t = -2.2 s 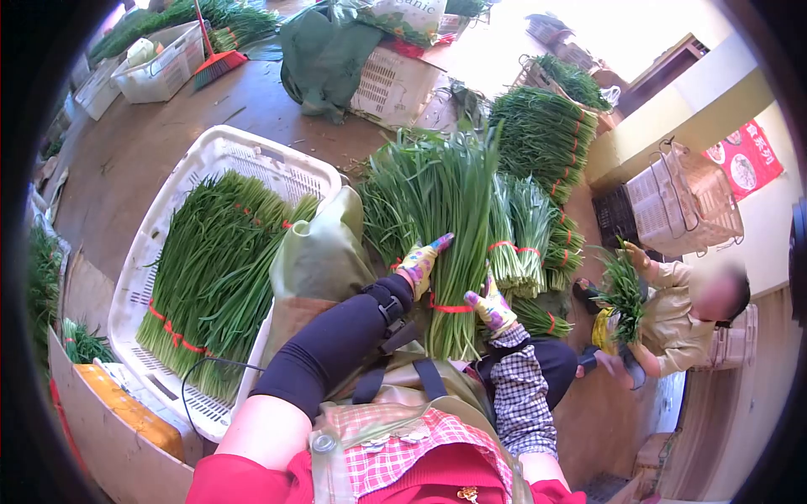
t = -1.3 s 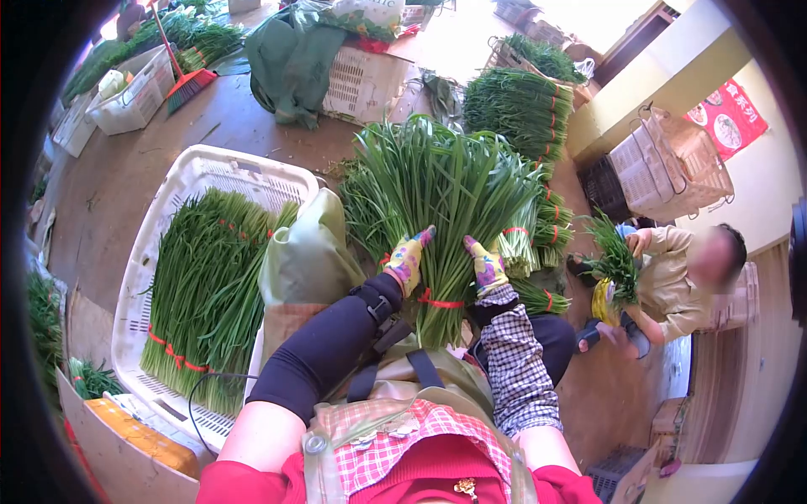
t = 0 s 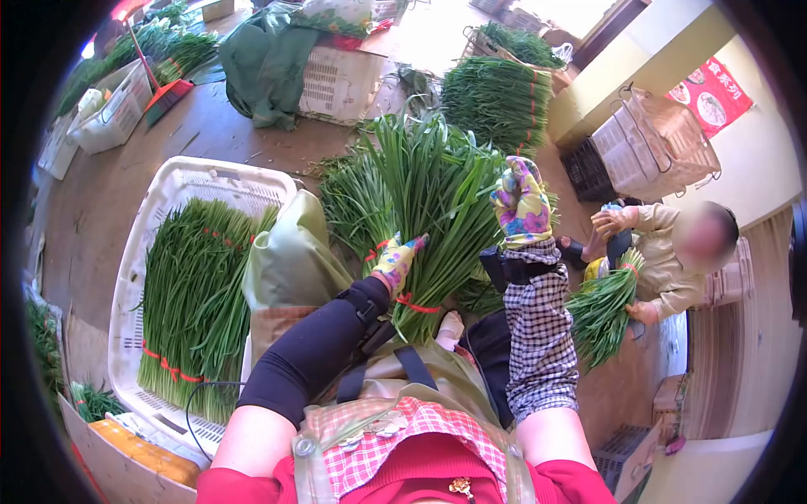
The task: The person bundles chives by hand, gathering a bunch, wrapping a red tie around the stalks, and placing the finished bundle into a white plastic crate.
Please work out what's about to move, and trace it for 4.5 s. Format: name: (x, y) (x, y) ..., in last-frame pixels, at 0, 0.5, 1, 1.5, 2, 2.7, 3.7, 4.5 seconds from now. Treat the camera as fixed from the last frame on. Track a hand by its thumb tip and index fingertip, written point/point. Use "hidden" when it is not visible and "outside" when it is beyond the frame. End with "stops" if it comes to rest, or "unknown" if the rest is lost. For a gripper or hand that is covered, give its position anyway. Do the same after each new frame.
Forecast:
chive bundle with red tie: (435, 227) (424, 226) (444, 251) (466, 251) (448, 261) (451, 267) (454, 264) (458, 259)
left hand: (419, 236)/(416, 234) (393, 209)/(411, 219) (424, 236)/(444, 247) (451, 274)/(439, 211) (452, 278)/(438, 231) (455, 283)/(446, 236) (459, 284)/(443, 233) (455, 288)/(452, 235)
right hand: (519, 166)/(515, 162) (481, 264)/(500, 230) (442, 273)/(448, 227) (476, 231)/(491, 202) (483, 212)/(504, 172) (505, 212)/(518, 179) (506, 214)/(513, 201) (519, 223)/(525, 211)

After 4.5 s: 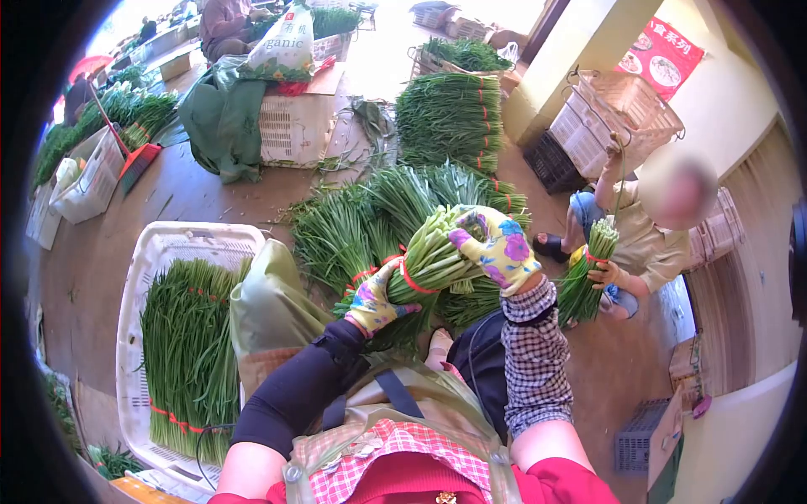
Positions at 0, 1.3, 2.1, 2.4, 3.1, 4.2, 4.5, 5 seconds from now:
chive bundle with red tie: (411, 280) (405, 278) (401, 274) (393, 272) (378, 260) (396, 272) (371, 249) (215, 223)
left hand: (418, 308)/(405, 258) (410, 291)/(389, 249) (405, 287)/(386, 248) (385, 277)/(383, 247) (376, 272)/(380, 252) (386, 272)/(380, 255) (368, 271)/(342, 224) (290, 307)/(268, 258)
right hand: (458, 235)/(464, 221) (433, 256)/(453, 218) (450, 284)/(465, 248) (396, 304)/(421, 249) (387, 290)/(408, 232) (427, 252)/(429, 206) (382, 293)/(403, 236) (266, 310)/(280, 197)

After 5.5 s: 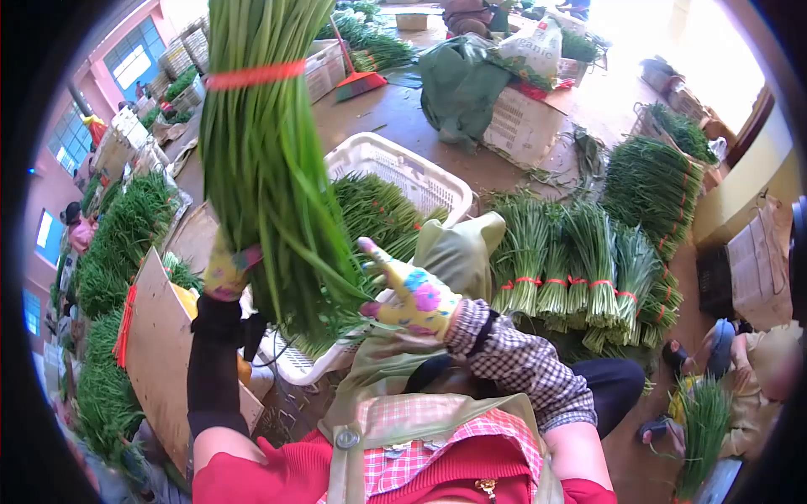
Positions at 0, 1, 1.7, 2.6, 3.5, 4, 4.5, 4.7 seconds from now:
chive bundle with red tie: (271, 157) (382, 259) (369, 251) stops
chive bundle with red tie: (595, 258) (595, 258) (595, 258) (598, 256) (552, 274) (532, 215) (521, 237) (535, 252)
left hand: (261, 244)/(254, 209) (364, 257)/(361, 234) (364, 260)/(358, 229) (377, 241)/(377, 208) (563, 283)/(569, 244) (529, 275)/(533, 221) (515, 288)/(520, 254) (520, 301)/(527, 262)
right hand: (373, 309)/(374, 236) (506, 300)/(508, 282) (520, 304)/(526, 293) (599, 283)/(608, 275) (608, 308)/(617, 275) (541, 252)/(577, 208) (585, 188)/(617, 143) (576, 162)/(597, 113)

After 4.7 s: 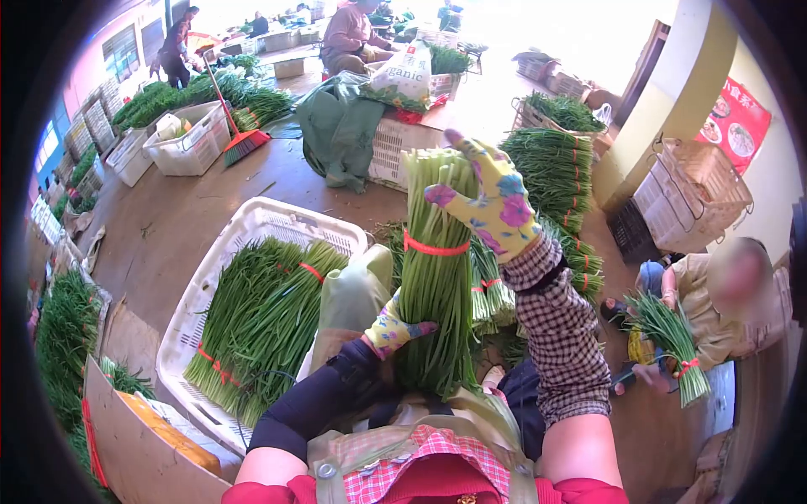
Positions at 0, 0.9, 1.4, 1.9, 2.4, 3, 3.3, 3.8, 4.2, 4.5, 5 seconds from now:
chive bundle with red tie: (436, 275) (447, 283) (445, 280) (442, 281) (332, 224) (144, 307) (192, 313) (214, 317) (219, 322) (200, 327) (215, 294)
left hand: (434, 325)/(430, 288) (438, 334)/(441, 299) (439, 331)/(440, 294) (437, 328)/(436, 292) (307, 225)/(320, 216) (143, 317)/(135, 298) (163, 307)/(169, 297) (190, 303)/(199, 297) (197, 309)/(206, 301) (173, 315)/(179, 309) (209, 304)/(195, 274)
right hand: (444, 189)/(456, 138) (492, 177)/(495, 167) (493, 223)/(511, 207) (478, 213)/(483, 214) (445, 329)/(438, 306) (438, 333)/(434, 321) (373, 332)/(362, 313) (278, 338)/(277, 329) (283, 336)/(276, 329) (307, 374)/(295, 363) (411, 323)/(407, 316)

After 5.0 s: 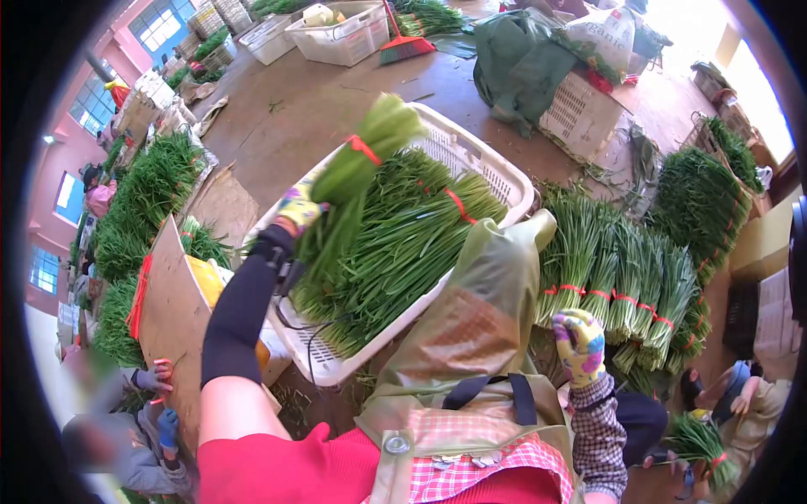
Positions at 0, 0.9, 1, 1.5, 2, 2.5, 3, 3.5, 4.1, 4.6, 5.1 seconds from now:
chive bundle with red tie: (338, 195) (398, 212) (403, 208) stops
chive bundle with red tie: (675, 296) (675, 296) (675, 296) (675, 296) (675, 296) (674, 307) (672, 302) (619, 267) (620, 274) (612, 279) (614, 274)
left hand: (327, 205)/(321, 167) (398, 217)/(401, 193) (398, 217)/(400, 193) (349, 243)/(344, 208) (374, 363)/(386, 336) (600, 356)/(610, 333) (648, 318)/(643, 316) (619, 264)/(629, 284) (620, 300)/(619, 291) (618, 289)/(620, 289) (624, 294)/(620, 281)
right hand: (559, 328)/(560, 321) (544, 336)/(545, 330) (544, 337)/(545, 329) (567, 357)/(569, 352) (647, 314)/(652, 315) (660, 331)/(681, 336) (663, 326)/(670, 316) (648, 363)/(655, 331) (639, 305)/(652, 297) (640, 310)/(636, 305) (635, 309)/(640, 298)

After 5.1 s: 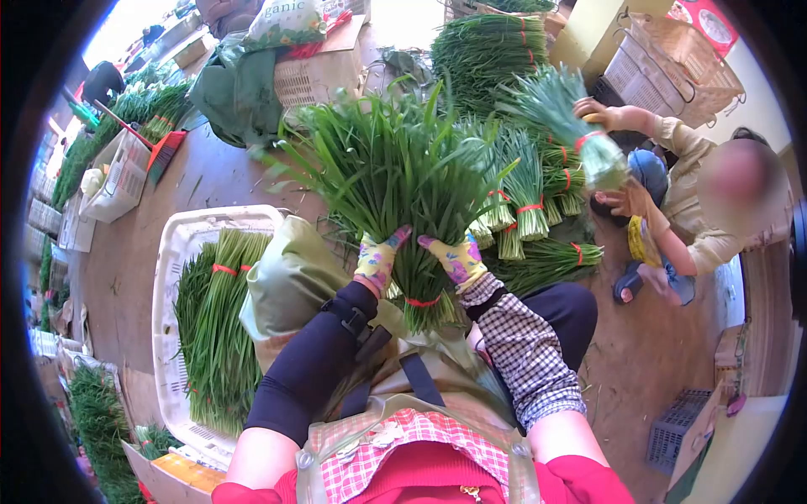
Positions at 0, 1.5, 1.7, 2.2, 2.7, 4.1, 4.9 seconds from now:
chive bundle with red tie: (406, 208) (423, 224) (425, 226) (413, 229) (399, 211) (414, 221) (416, 213)
left hand: (405, 229)/(398, 218) (424, 251)/(422, 236) (425, 253)/(423, 238) (406, 236)/(396, 225) (394, 224)/(378, 219) (408, 235)/(398, 224) (405, 233)/(397, 224)
right hand: (423, 236)/(427, 217) (455, 210)/(455, 187) (458, 207)/(460, 194) (497, 204)/(489, 196) (459, 273)/(468, 261) (440, 232)/(449, 216) (453, 218)/(463, 201)

